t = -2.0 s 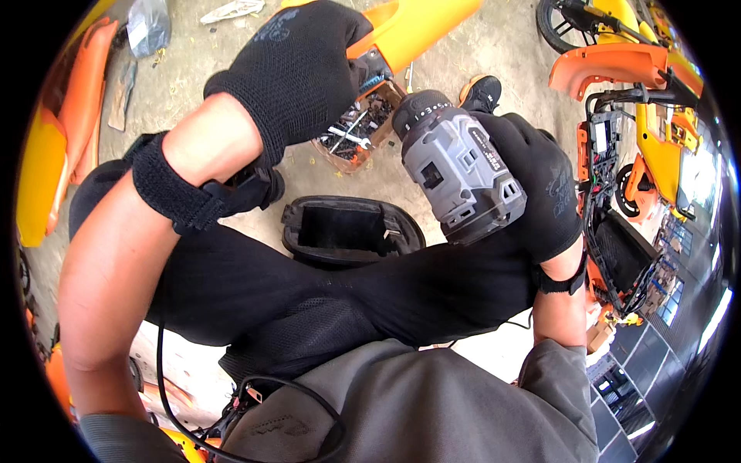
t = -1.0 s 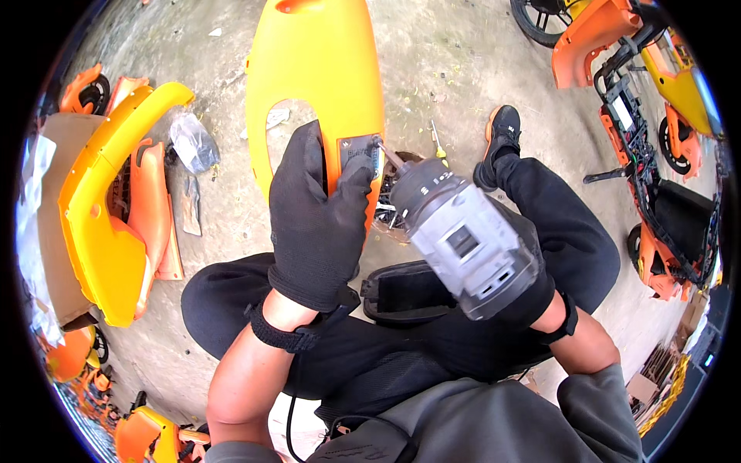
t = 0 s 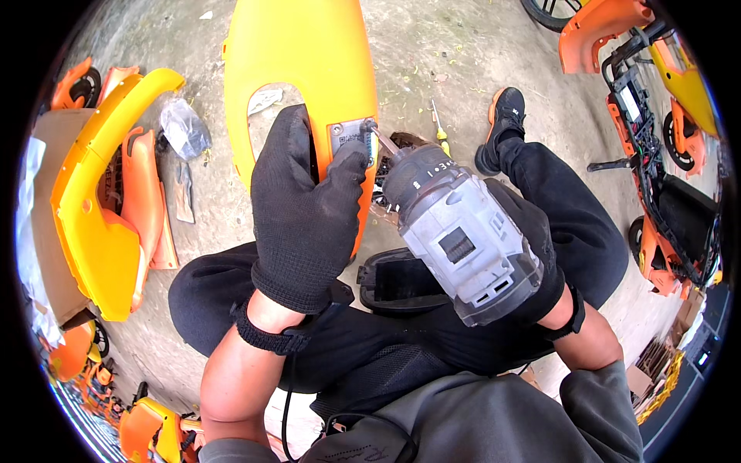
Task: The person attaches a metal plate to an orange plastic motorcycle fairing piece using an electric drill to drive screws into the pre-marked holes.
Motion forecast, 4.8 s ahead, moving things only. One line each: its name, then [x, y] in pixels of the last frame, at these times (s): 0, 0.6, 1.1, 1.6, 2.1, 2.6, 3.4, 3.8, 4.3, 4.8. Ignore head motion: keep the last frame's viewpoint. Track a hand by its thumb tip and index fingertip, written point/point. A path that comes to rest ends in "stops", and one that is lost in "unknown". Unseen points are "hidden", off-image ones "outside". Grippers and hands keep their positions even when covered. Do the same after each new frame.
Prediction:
orange plastic fairing with metal plate: [321, 90] [337, 80] [321, 105] [329, 128] [339, 138] [343, 162] [343, 174] [342, 166] [324, 119] [329, 112]
grey cordless drill: [461, 237] [457, 243] [448, 249] [440, 256] [437, 258] [431, 272] [426, 280] [424, 279] [443, 248] [465, 239]
left hand: [356, 151]/[347, 123] [355, 156]/[347, 127] [346, 176]/[351, 135] [348, 189]/[361, 153] [348, 198]/[360, 162] [350, 215]/[365, 186] [348, 225]/[362, 200] [350, 222]/[359, 196] [341, 170]/[339, 150] [348, 170]/[346, 143]
right hand: [447, 272]/[455, 198] [477, 230]/[470, 181] [477, 214]/[464, 187] [469, 223]/[461, 204] [464, 227]/[454, 207] [459, 241]/[446, 222] [446, 248]/[445, 236] [446, 252]/[441, 234] [443, 266]/[441, 203] [439, 285]/[435, 214]

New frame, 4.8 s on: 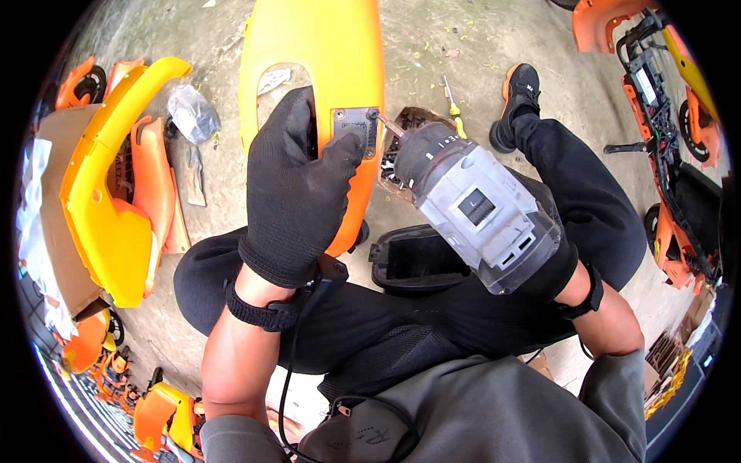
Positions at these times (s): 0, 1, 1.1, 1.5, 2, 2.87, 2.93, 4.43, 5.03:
orange plastic fairing with metal plate: [333, 79] [334, 75] [335, 77] [339, 80] [342, 88] [356, 145] [360, 131] [303, 120] [320, 141]
grey cordless drill: [480, 211] [481, 206] [478, 214] [475, 221] [475, 229] [450, 255] [452, 252] [452, 98] [487, 144]
left hand: [355, 137]/[353, 111] [356, 134]/[351, 107] [356, 136]/[350, 108] [356, 145]/[338, 106] [356, 155]/[343, 115] [360, 197]/[374, 162] [357, 193]/[369, 156] [297, 120]/[310, 96] [291, 157]/[300, 117]
right hand: [453, 260]/[449, 184] [455, 258]/[444, 197] [462, 249]/[455, 184] [487, 216]/[478, 162] [484, 219]/[477, 168] [481, 223]/[469, 201] [483, 220]/[472, 197] [456, 124]/[473, 113] [474, 157]/[497, 157]

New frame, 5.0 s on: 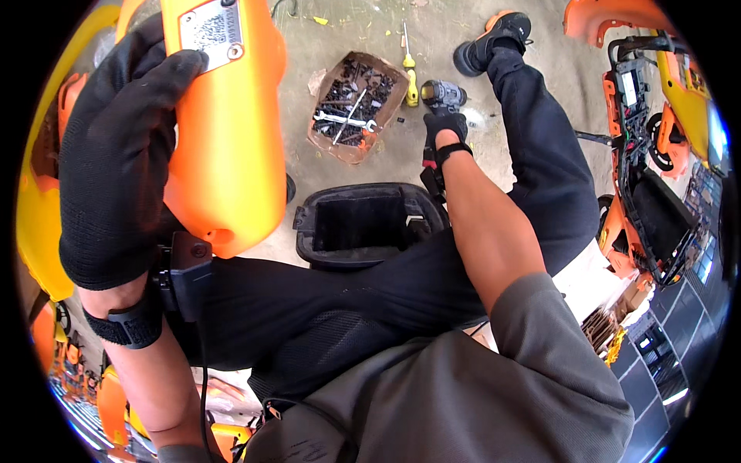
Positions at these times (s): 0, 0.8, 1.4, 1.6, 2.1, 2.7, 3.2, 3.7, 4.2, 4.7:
orange plastic fairing with metal plate: [226, 93] [220, 91] [232, 93] [230, 95] [235, 90] [234, 80] [232, 40] [323, 30] [342, 28] [341, 29]
small black screw: hidden hidden hidden hidden hidden hidden hidden [372, 93] [366, 88] [353, 93]
left hand: [186, 118]/[199, 60] [152, 115]/[185, 73] [159, 125]/[181, 58] [145, 125]/[179, 69] [174, 123]/[197, 57] [211, 88]/[193, 41] [230, 63]/[253, 21] [334, 102]/[336, 58] [328, 116]/[328, 54] [330, 125]/[340, 58]
right hand: [424, 115]/[449, 118] [334, 108]/[359, 91] [312, 131]/[319, 119] [320, 123]/[333, 117] [369, 88]/[369, 92] [367, 87]/[371, 92] [366, 46]/[365, 42] [398, 123]/[383, 77] [386, 105]/[390, 67] [368, 112]/[383, 80]

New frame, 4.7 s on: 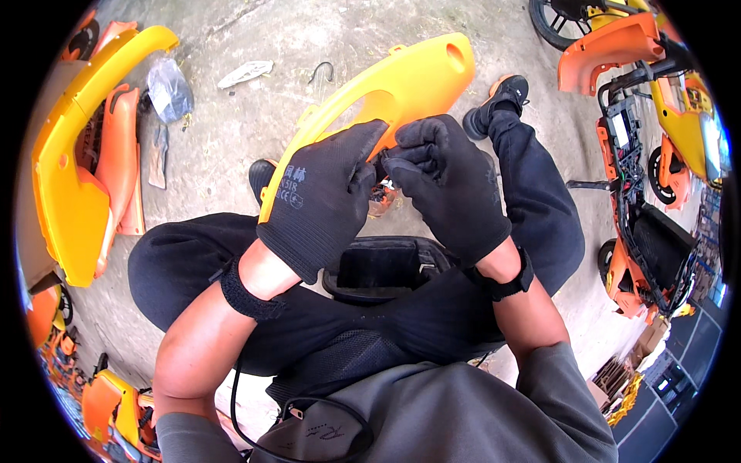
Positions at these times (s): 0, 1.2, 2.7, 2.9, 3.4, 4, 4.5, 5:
orange plastic fairing with metal plate: [376, 106] [374, 113] [370, 110] [370, 110] [373, 108] [377, 126] [352, 115] [350, 116]
small black screw: [383, 153] [379, 155] hidden hidden hidden [379, 151] [348, 124] [353, 129]
left hand: [366, 174]/[375, 127] [374, 167]/[373, 139] [362, 168]/[374, 130] [364, 168]/[374, 131] [369, 169]/[372, 134] [365, 172]/[371, 141] [346, 149]/[348, 127] [348, 154]/[354, 129]
right hand: [393, 166]/[403, 145] [389, 167]/[401, 157] [380, 168]/[392, 153] [382, 165]/[393, 153] [389, 161]/[397, 148] [450, 120]/[453, 105] [422, 180]/[439, 177] [436, 173]/[450, 173]

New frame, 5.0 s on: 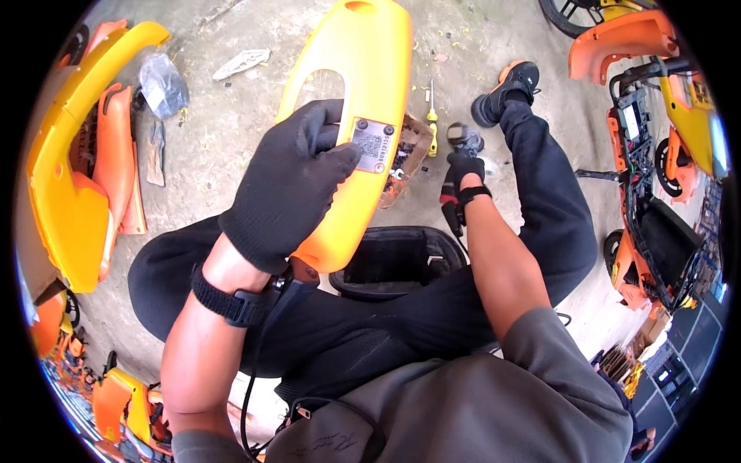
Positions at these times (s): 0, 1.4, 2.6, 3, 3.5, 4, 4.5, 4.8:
orange plastic fairing with metal plate: [359, 110] [349, 69] [356, 65] [357, 68] [359, 68] [362, 78] [361, 83] [357, 86]
grey cordless drill: [462, 156] [507, 194] [492, 194] [492, 194] [490, 197] [476, 213] [470, 218] [461, 223]
left hand: [358, 153]/[363, 123] [343, 139]/[345, 110] [348, 141]/[344, 111] [351, 140]/[344, 108] [344, 140]/[343, 105] [339, 148]/[346, 113] [340, 157]/[350, 112] [341, 161]/[348, 116]
right hand: [445, 160]/[459, 160] [472, 226]/[457, 185] [458, 222]/[451, 177] [456, 225]/[450, 182] [459, 246]/[451, 205] [453, 260]/[451, 195] [453, 250]/[453, 192] [452, 247]/[451, 191]

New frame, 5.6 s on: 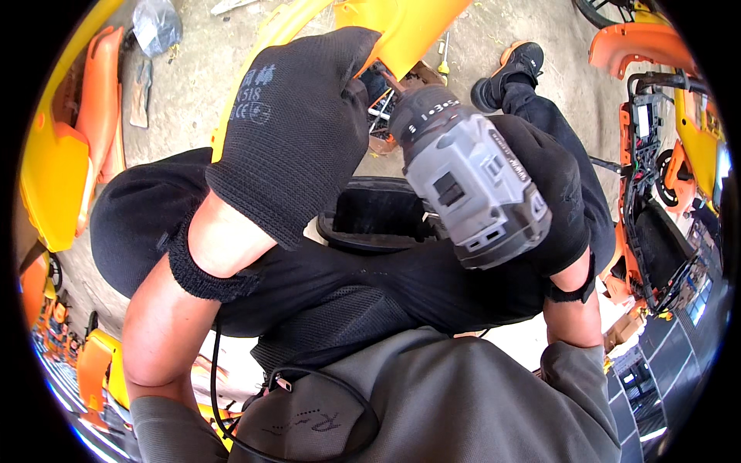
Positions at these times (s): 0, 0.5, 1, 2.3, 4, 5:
orange plastic fairing with metal plate: [376, 21] [364, 28] [349, 46] [349, 61] [346, 82] [352, 82]
grey cordless drill: [469, 179] [458, 183] [447, 184] [438, 190] [436, 202] [438, 210]
left hand: [351, 82]/[368, 44] [354, 93]/[365, 57] [346, 105]/[364, 76] [349, 118]/[362, 83] [347, 129]/[373, 103] [359, 133]/[372, 112]
right hand: [469, 184]/[475, 129] [469, 185]/[471, 138] [465, 182]/[465, 141] stops

